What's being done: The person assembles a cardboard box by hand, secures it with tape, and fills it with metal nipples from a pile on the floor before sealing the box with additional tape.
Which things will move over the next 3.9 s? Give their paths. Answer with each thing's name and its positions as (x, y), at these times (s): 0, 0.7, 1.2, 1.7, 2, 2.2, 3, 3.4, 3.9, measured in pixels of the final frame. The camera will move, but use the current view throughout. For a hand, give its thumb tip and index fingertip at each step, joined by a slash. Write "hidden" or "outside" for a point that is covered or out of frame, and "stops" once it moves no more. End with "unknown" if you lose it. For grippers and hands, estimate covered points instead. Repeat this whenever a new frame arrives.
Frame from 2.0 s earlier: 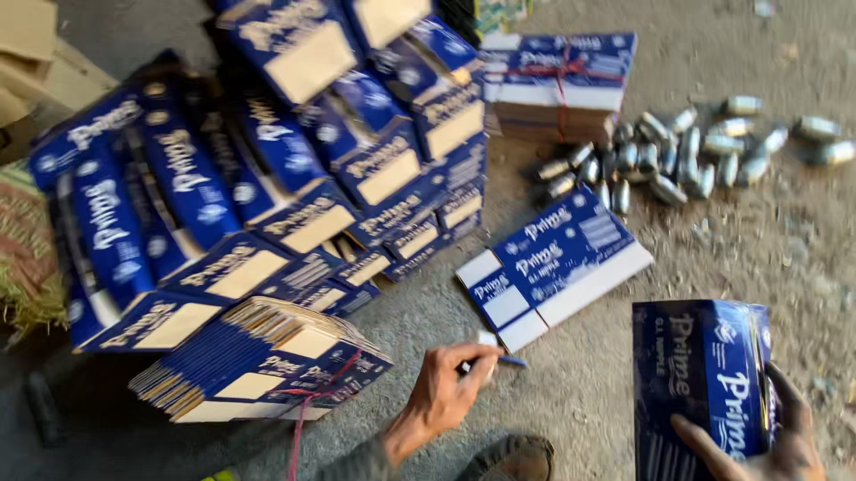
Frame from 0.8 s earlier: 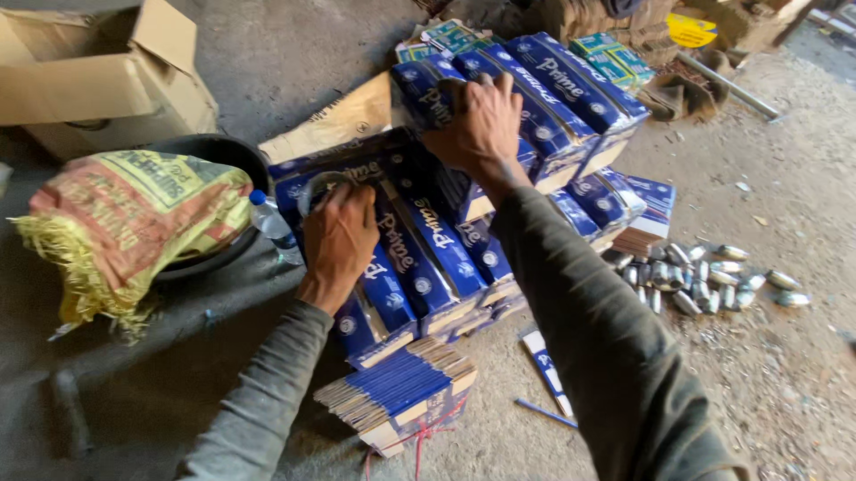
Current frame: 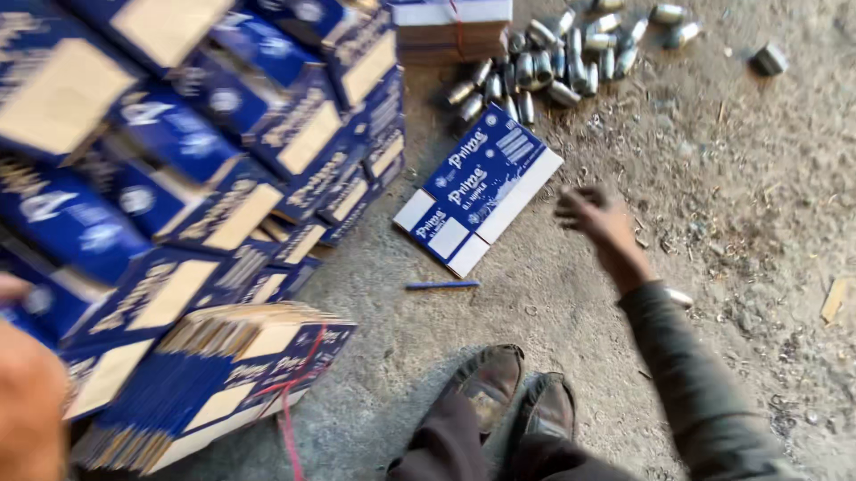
blue and white cardboard box: (477, 190) (584, 258) (527, 266) (564, 230) (584, 256) (526, 318) (533, 272) (544, 269) (546, 270)
roll of clear tape: hidden hidden (569, 189) (526, 176) (506, 178) (504, 184) (584, 174) (585, 183) (577, 183)
left hand: (118, 281)/(126, 262) (540, 166)/(547, 167) (579, 163)/(573, 162) (541, 160)/(534, 161) (518, 162)/(512, 164) (519, 167)/(513, 169) (629, 195)/(594, 162) (614, 209)/(599, 170) (606, 183)/(590, 182)
right hand: (555, 184)/(568, 187) (633, 228)/(656, 177) (616, 287)/(601, 278) (635, 251)/(627, 244) (651, 284)/(647, 276) (627, 326)/(614, 318) (605, 290)/(595, 265) (638, 271)/(642, 253) (641, 243)/(645, 227)

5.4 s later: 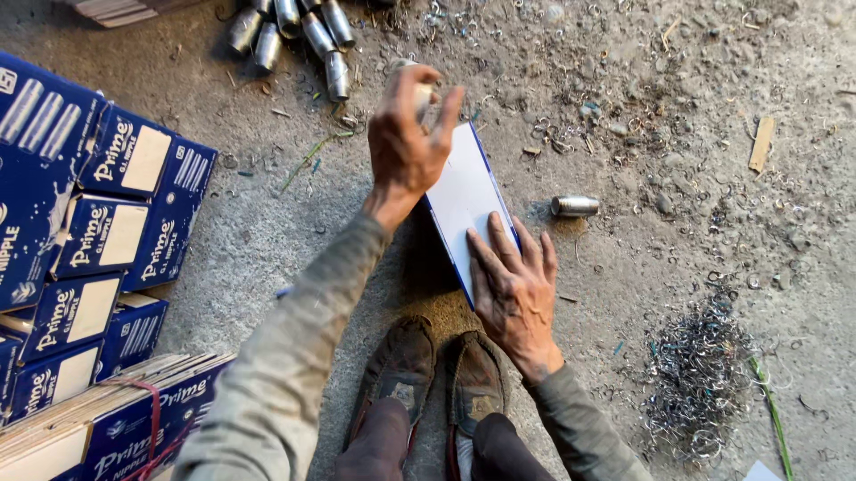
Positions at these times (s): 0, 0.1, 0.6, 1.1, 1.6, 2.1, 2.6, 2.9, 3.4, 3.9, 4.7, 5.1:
blue and white cardboard box: (468, 214) (468, 207) (461, 208) (473, 205) (460, 203) (462, 207) (463, 210) (468, 215) (477, 226) (480, 227) (503, 181) (503, 181)
roll of clear tape: (419, 96) (413, 104) (473, 207) (467, 201) (480, 215) (479, 204) (477, 207) (473, 205) (516, 302) (516, 331) (482, 296) (489, 291)
left hand: (454, 88)/(437, 85) (438, 104)/(435, 88) (479, 174)/(474, 163) (461, 149)/(456, 157) (443, 102)/(442, 115) (447, 129)/(442, 127) (462, 102)/(445, 128) (485, 101)/(447, 136) (489, 114)/(451, 142) (491, 114)/(449, 140) (475, 289)/(469, 277) (508, 282)/(501, 280)
right hand: (472, 259)/(471, 227) (472, 258)/(470, 226) (467, 256)/(515, 211) (456, 218)/(473, 215) (465, 226)/(486, 248) (473, 213)/(495, 241) (469, 215)/(492, 243) (474, 216)/(476, 245) (512, 289)/(511, 321) (508, 322)/(509, 346) (495, 261)/(490, 292) (515, 279)/(500, 278)

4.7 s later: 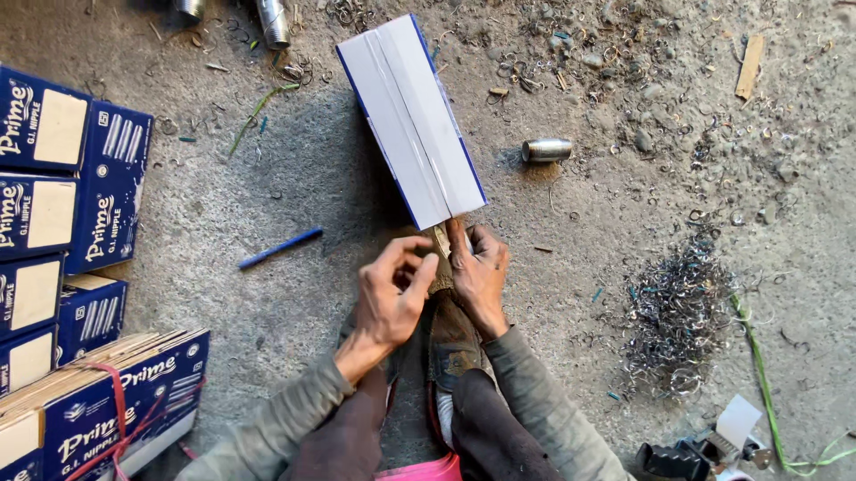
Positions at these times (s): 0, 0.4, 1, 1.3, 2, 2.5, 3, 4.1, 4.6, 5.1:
blue and white cardboard box: (411, 123) (411, 123) (411, 123) (411, 123) (411, 123) (411, 123) (442, 109) (473, 104) (482, 104) (436, 97)
roll of clear tape: (445, 254) (453, 248) (454, 250) (451, 251) (446, 254) (445, 259) (444, 248) (424, 249) (441, 280) (432, 254)
curled metal shaving: hidden hidden (558, 194) (559, 216) (532, 232) (526, 223) (538, 229) hidden hidden hidden
left hand: (428, 247)/(424, 234) (467, 236)/(462, 236) (460, 233)/(467, 227) (463, 232)/(470, 227) (459, 233)/(467, 236) (462, 228)/(463, 241) (468, 222)/(458, 237) (440, 234)/(446, 232) (420, 248)/(431, 248) (373, 221)/(386, 220)
right hand: (455, 216)/(454, 249) (479, 234)/(467, 235) (572, 167)/(583, 172) (558, 211)/(563, 199) (502, 223)/(508, 213) (502, 212)/(507, 206) (519, 215)/(524, 211) (428, 207)/(472, 144) (439, 195)/(469, 140) (465, 204)/(456, 164)

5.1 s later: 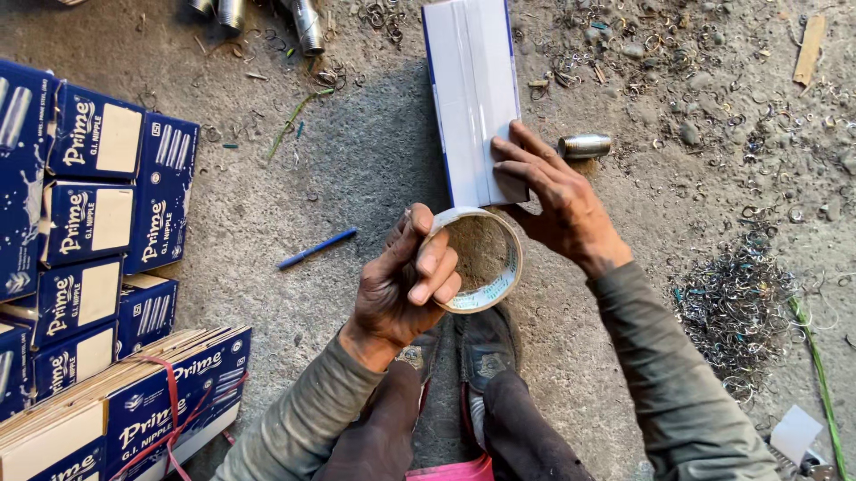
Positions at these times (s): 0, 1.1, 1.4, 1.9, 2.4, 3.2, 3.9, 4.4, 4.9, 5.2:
blue and white cardboard box: (473, 102) (420, 168) (427, 174) (427, 174) (427, 174) (429, 187) (412, 135) stops
roll of clear tape: (471, 261) (435, 239) (429, 217) (415, 251) (423, 235) (420, 245) (444, 208) (442, 218) stops
left hand: (412, 228)/(425, 226) (469, 288)/(472, 293) (429, 207)/(442, 200) (421, 177)/(426, 176) (437, 109)/(448, 112) (445, 143)/(452, 149) (418, 180)/(414, 175) (452, 206)/(451, 198) (441, 193)/(455, 186) (444, 190)/(457, 186)
right hand: (501, 208)/(493, 167) (481, 243)/(487, 140) (461, 253)/(478, 175) (414, 285)/(415, 293) (421, 261)/(414, 240) (429, 244)/(417, 255) (437, 182)/(435, 217) (452, 195)/(437, 236) (540, 234)/(543, 228) (521, 227)/(520, 216)

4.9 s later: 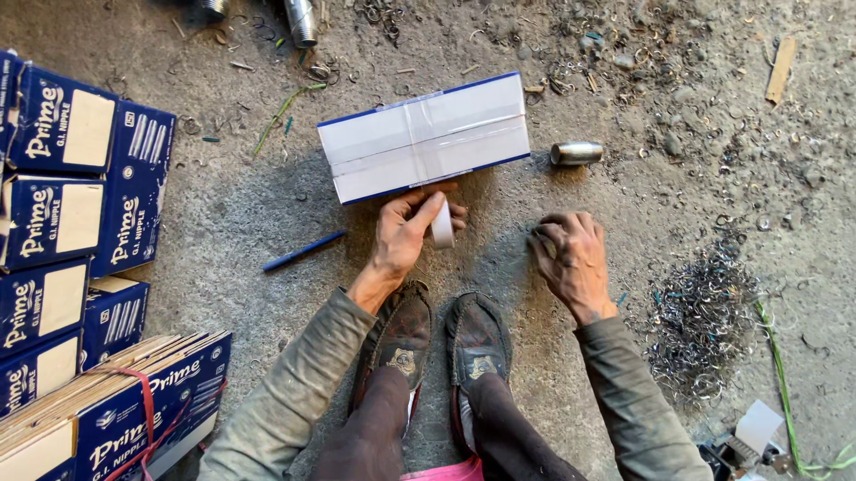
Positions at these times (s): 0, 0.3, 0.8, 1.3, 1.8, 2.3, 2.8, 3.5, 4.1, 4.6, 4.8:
blue and white cardboard box: (424, 138) (424, 138) (424, 138) (424, 138) (424, 138) (424, 138) (424, 138) (431, 127) (443, 115) stops
roll of clear tape: (441, 222) (442, 220) (441, 222) (441, 220) (440, 224) (433, 232) (430, 222) (410, 230) (295, 211) (191, 212) (194, 221)
small metal scrap: hidden hidden hidden (556, 258) (489, 213) (441, 205) hidden hidden hidden hidden hidden
left hand: (440, 197)/(453, 189) (443, 194)/(455, 189) (442, 194)/(454, 191) (444, 195)/(455, 188) (443, 197)/(452, 191) (439, 198)/(440, 216) (444, 192)/(445, 206) (426, 196)/(431, 198) (306, 220)/(303, 191) (227, 220)/(206, 180) (228, 225)/(161, 174)
right hand: (532, 238)/(535, 232) (517, 232)/(515, 221) (575, 252)/(564, 236) (560, 264)/(561, 259) (491, 222)/(491, 224) (439, 197)/(444, 204) (462, 208)/(480, 180) (421, 178)/(433, 100) (453, 176)/(439, 86) (438, 180)/(438, 86) (428, 176)/(439, 86)

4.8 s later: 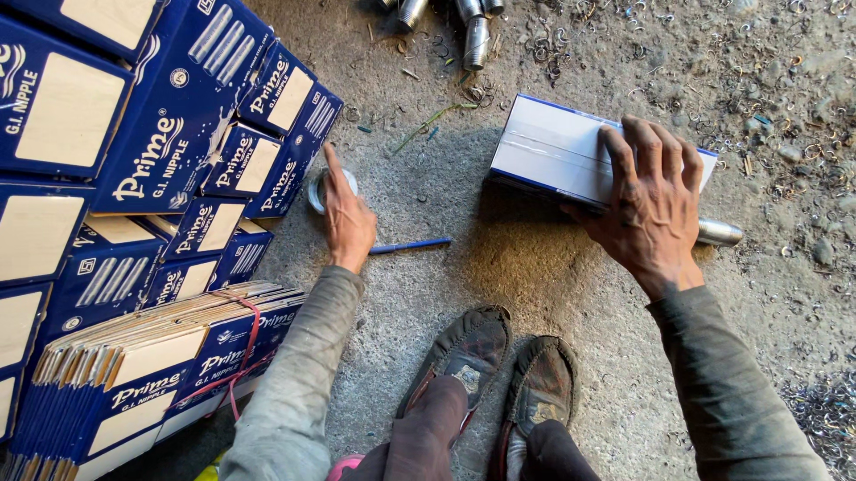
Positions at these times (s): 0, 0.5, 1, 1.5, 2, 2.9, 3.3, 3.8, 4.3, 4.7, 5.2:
blue and white cardboard box: (599, 160) (596, 154) (569, 235) (550, 250) (552, 272) stops
bunch of metal nipples: (451, 19) (451, 19) (451, 19) (451, 19) (451, 19) outside (524, 25) (559, 112) (555, 120) stops
handful of metal nipples: hidden hidden hidden hidden hidden hidden outside outside outside outside (525, 38)
threaded metal nipple: hidden hidden hidden hidden hidden hidden outside outside outside (612, 7) (658, 80)
left hand: (356, 202)/(327, 145) (420, 189)/(373, 137) (506, 174)/(496, 179) (475, 193)/(470, 186) (432, 51)/(417, 41) outside (524, 40)/outside outside (502, 16)/outside (492, 35)/outside (534, 66)/(517, 13)
right hand: (562, 209)/(607, 131) (569, 213)/(624, 133) (644, 190)/(641, 186) (647, 284)/(660, 264) (811, 141)/(817, 119) outside (507, 2)/outside (532, 67)/(549, 9) (604, 9)/outside (592, 14)/outside (644, 81)/(660, 53)

